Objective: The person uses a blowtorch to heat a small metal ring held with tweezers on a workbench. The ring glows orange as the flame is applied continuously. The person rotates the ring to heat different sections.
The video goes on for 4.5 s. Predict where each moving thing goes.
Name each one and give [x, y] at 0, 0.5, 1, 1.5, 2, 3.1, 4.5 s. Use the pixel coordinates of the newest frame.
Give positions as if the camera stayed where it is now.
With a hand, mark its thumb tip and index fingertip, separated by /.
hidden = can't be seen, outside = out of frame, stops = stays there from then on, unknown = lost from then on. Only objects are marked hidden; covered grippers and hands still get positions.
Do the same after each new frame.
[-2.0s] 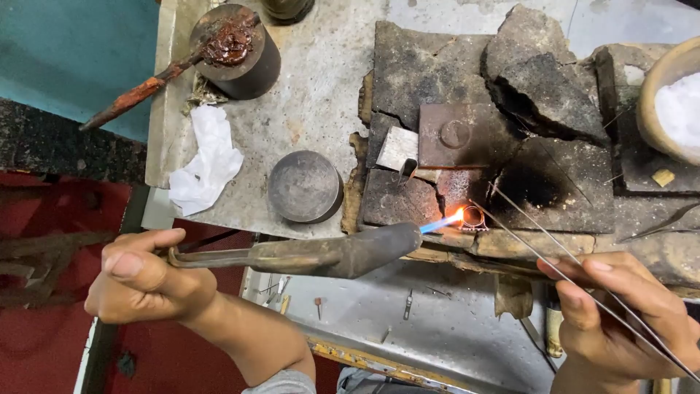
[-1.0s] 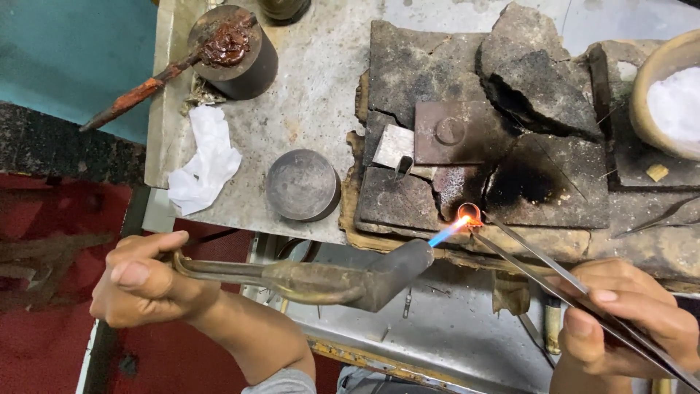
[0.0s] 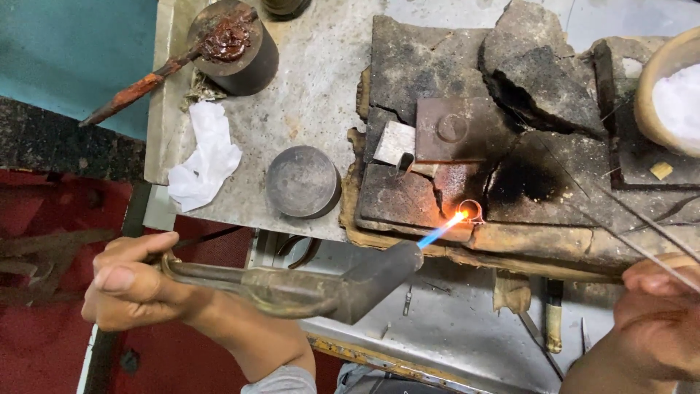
brass blowtorch with dark nozzle: [306, 289] [339, 259] [377, 245] [372, 248] [311, 253] [346, 253] [379, 250]
long steel tweezers: [645, 239] [658, 265] [635, 250] [638, 256] [662, 276] [640, 267] [647, 271]
left hand: [103, 271]/[165, 241] [150, 254]/[211, 222] [171, 240]/[228, 218] [173, 243]/[229, 218] [167, 244]/[221, 214] [161, 248]/[220, 219] [183, 240]/[231, 216]
right hand: outside/[653, 286] outside [685, 301]/[643, 273] [691, 297]/[664, 286] [686, 295]/outside [675, 304]/[692, 284] [667, 286]/[683, 288]

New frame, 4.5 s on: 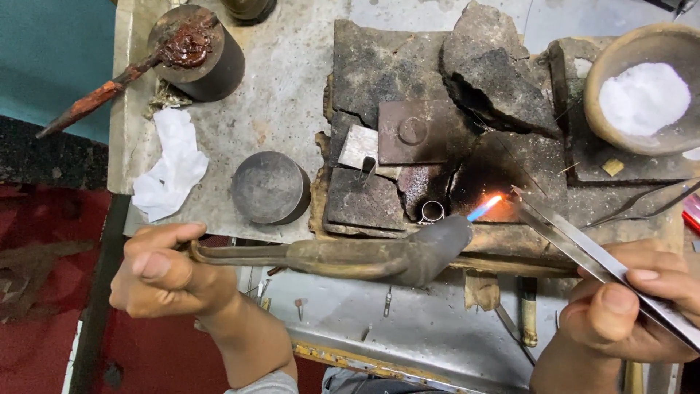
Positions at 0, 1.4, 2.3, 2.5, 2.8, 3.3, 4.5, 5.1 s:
brass blowtorch with dark nozzle: [348, 257] [359, 255] [360, 251] [359, 251] [357, 249] [356, 250] [267, 307] [281, 316]
long steel tweezers: [607, 268] [606, 268] [605, 267] [603, 266] [607, 268] [609, 268] [596, 283] [542, 284]
left hand: [137, 257]/[195, 227] [156, 255]/[203, 227] [146, 255]/[203, 228] [145, 254]/[203, 229] [145, 255]/[200, 228] [140, 257]/[200, 228] [65, 303]/[129, 266] [40, 323]/[113, 273]
right hand: [624, 283]/[640, 284] [622, 281]/[639, 283] [625, 279]/[640, 280] [622, 278]/[638, 279] [625, 280]/[641, 283] [622, 280]/[642, 277] [623, 307]/[639, 291] [559, 312]/[576, 295]

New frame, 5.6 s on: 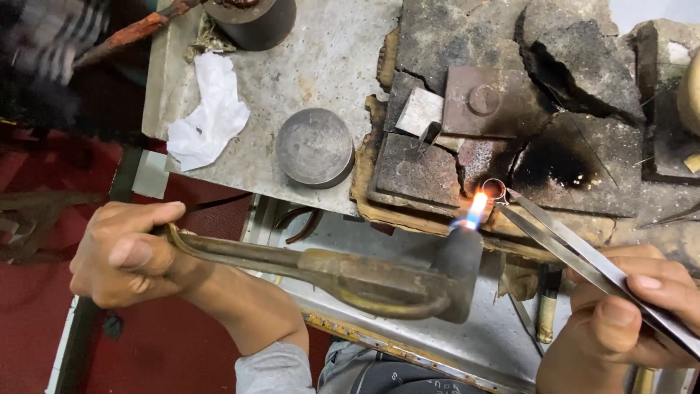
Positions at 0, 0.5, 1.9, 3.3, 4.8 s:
brass blowtorch with dark nozzle: [345, 274] [346, 280] [340, 297] [338, 293] [334, 295]
left hand: [107, 244]/[168, 210] [109, 249]/[162, 211] [96, 258]/[159, 225] stops
right hand: [625, 298]/[646, 285] [618, 293]/[642, 284] [618, 295]/[639, 280] [614, 293]/[638, 279] [611, 291]/[637, 280]

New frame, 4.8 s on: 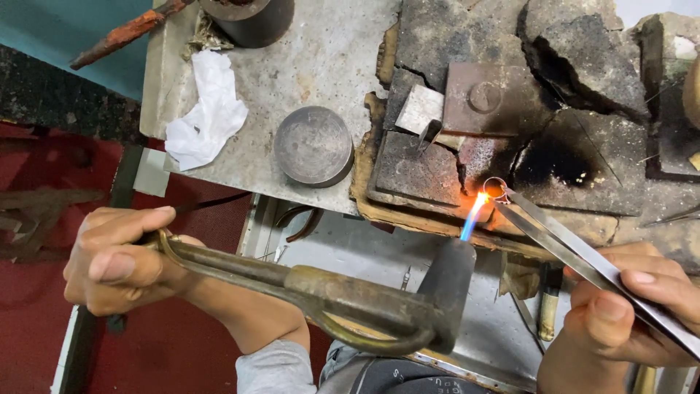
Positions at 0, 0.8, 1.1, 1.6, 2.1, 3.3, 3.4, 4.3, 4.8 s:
brass blowtorch with dark nozzle: [334, 294] [335, 295] [336, 295] [335, 297] [337, 296] [338, 296] [340, 297] [326, 335] [324, 335]
left hand: [92, 259]/[156, 221] [88, 260]/[153, 222] [89, 262]/[156, 219] [90, 261]/[154, 221] [86, 261]/[155, 222] [88, 262]/[154, 221] [88, 260]/[154, 224] [86, 290]/[147, 222] [80, 291]/[146, 224]

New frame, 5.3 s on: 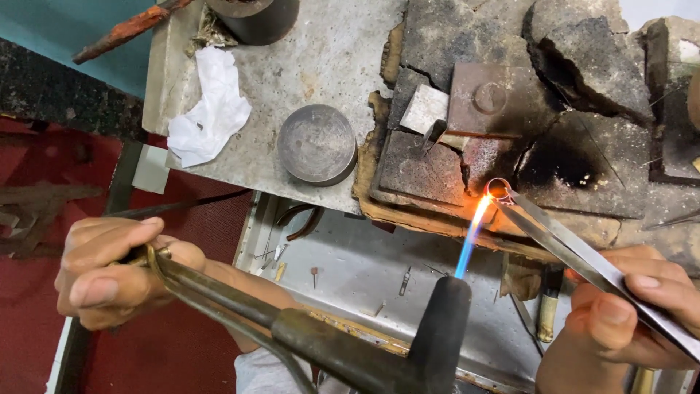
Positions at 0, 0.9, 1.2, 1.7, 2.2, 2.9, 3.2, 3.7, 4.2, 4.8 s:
brass blowtorch with dark nozzle: [319, 345] [392, 252] [400, 248] [420, 247] [408, 251] [411, 250] [402, 259] [336, 322] [410, 267] [411, 272]
long steel tweezers: [602, 274] [688, 275] [680, 271] [657, 254] [669, 265] [668, 260] [672, 255] [685, 259] [671, 261] [671, 259]
left hand: [76, 290]/[142, 227] [176, 216]/[228, 188] [192, 213]/[238, 185] [190, 212]/[238, 185] [190, 212]/[236, 187] [186, 212]/[235, 187] [174, 217]/[225, 186] [112, 259]/[175, 208] [176, 219]/[228, 190] [176, 221]/[229, 197]
right hand: [618, 297]/[646, 283] outside outside outside outside outside outside outside outside outside

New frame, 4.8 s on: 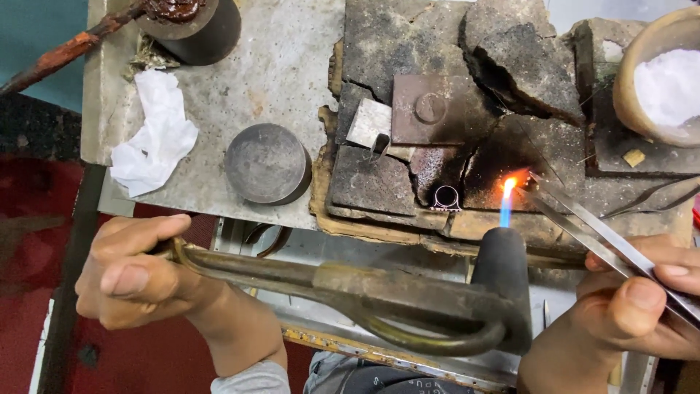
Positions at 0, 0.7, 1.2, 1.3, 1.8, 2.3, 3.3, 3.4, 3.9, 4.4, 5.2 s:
brass blowtorch with dark nozzle: [370, 289] [365, 294] [362, 289] [364, 288] [365, 290] [366, 292] [359, 289] [359, 287] [364, 276] [367, 274] [371, 275]
long steel tweezers: [615, 251] [616, 253] [613, 249] [614, 248] [619, 249] [643, 213] [612, 257] [612, 258] [616, 259] [618, 261] [627, 257]
right hand: [656, 283]/[665, 272] [655, 286]/[665, 274] [651, 281]/[663, 269] [653, 283]/[664, 269] [659, 287]/[667, 272] [676, 275]/[679, 248] [676, 304]/[658, 261] [673, 304]/[655, 260] [676, 306]/[660, 265] [672, 302]/[653, 265] [688, 321]/[675, 274]

